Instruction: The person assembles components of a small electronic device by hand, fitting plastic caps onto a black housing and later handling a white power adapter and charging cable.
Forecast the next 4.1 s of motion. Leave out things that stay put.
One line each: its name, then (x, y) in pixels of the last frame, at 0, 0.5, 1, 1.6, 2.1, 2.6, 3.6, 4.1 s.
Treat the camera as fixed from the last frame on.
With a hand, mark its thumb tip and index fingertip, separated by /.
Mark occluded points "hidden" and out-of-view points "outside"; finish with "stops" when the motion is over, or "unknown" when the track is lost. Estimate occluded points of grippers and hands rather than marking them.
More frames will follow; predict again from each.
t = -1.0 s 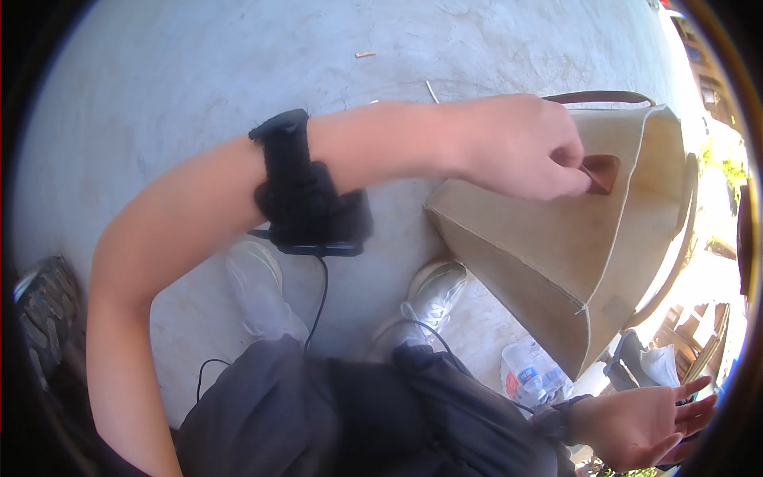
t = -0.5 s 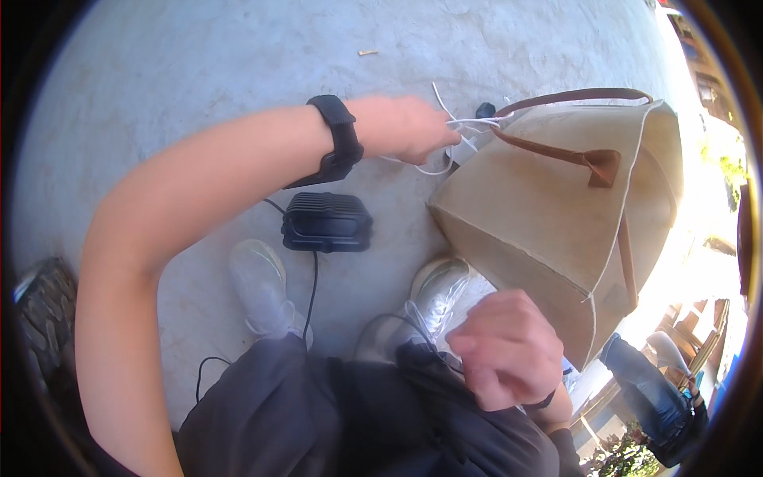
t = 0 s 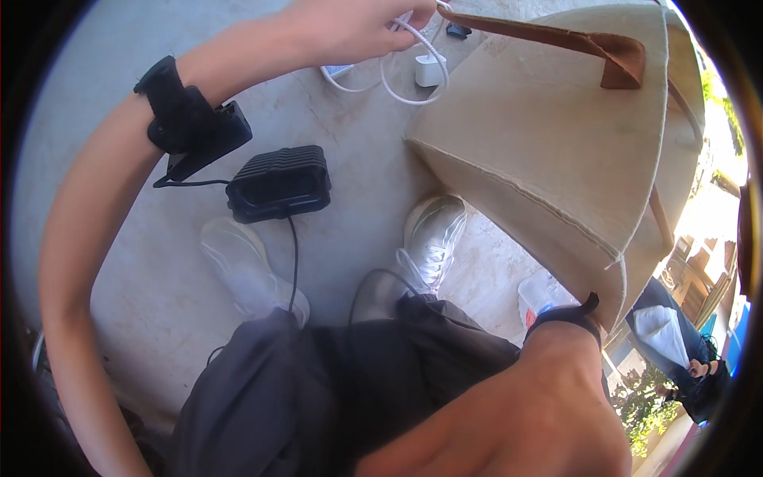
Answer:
white power adapter with charging cable: (429, 69) (427, 60) (400, 59) (320, 106) (369, 93) (352, 142) (391, 146) (384, 138)
left hand: (413, 43)/(412, 35) (448, 28)/(435, 22) (370, 13)/outside (227, 411)/(165, 372) (179, 95)/(182, 54) (209, 88)/(203, 91) (148, 103)/(147, 77) (195, 120)/(189, 84)
right hand: outside outside (443, 162)/(439, 142) (310, 147)/(296, 111) (338, 122)/(343, 112) (324, 168)/(335, 145) (365, 123)/(365, 136) (360, 125)/(362, 135)

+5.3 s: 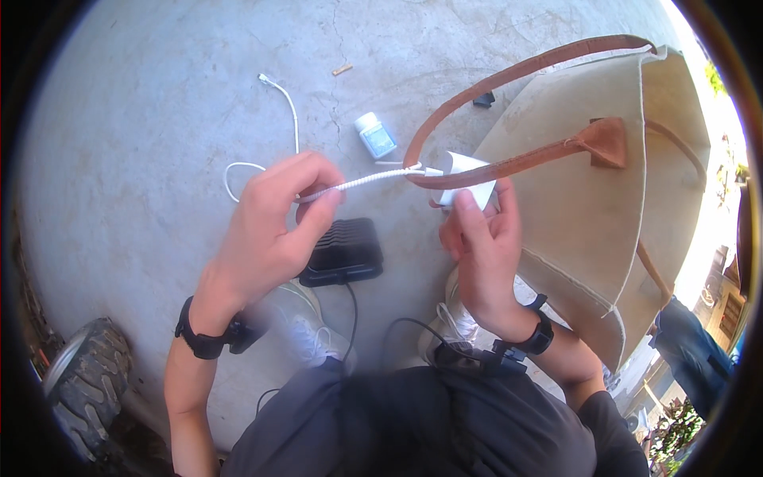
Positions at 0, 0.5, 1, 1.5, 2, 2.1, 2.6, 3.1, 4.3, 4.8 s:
white power adapter with charging cable: (469, 180) (464, 160) (414, 174) (212, 97) (259, 112) (280, 121) (376, 178) (375, 173) (337, 203) (335, 185)
left hand: (329, 194)/(329, 193) (366, 217)/(368, 191) (397, 213)/(399, 168) (175, 129)/(249, 99) (207, 138)/(290, 113) (221, 138)/(300, 116) (338, 194)/(370, 173) (359, 224)/(369, 196) (317, 209)/(376, 195) (315, 183)/(371, 183)
right hand: (451, 201)/(466, 170) (491, 185)/(483, 141) (447, 214)/(440, 141) (425, 201)/(434, 150) (385, 238)/(373, 221) (382, 244)/(367, 224) (363, 267)/(346, 229) (369, 249)/(358, 236) (362, 280)/(354, 261) (384, 251)/(376, 236)

